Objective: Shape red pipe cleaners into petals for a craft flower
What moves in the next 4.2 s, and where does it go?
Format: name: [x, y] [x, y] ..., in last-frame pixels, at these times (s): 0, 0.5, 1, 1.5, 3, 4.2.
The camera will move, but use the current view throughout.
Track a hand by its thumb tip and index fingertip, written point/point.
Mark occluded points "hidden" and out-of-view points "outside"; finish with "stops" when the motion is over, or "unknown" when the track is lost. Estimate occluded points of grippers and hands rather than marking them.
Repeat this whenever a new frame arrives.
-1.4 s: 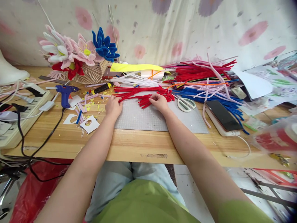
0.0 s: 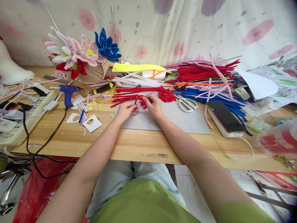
red pipe cleaner: [138, 98] [137, 102] [137, 103] [141, 105] [144, 104] hidden
left hand: [137, 105]/[138, 105] [141, 107]/[140, 109] [142, 111]/[141, 110] [142, 112]/[142, 109] [145, 113]/[143, 106] [125, 99]/[127, 100]
right hand: [143, 97]/[143, 100] [136, 104]/[141, 107] [136, 106]/[141, 107] [144, 100]/[139, 100] [144, 96]/[147, 100] [148, 97]/[147, 90]

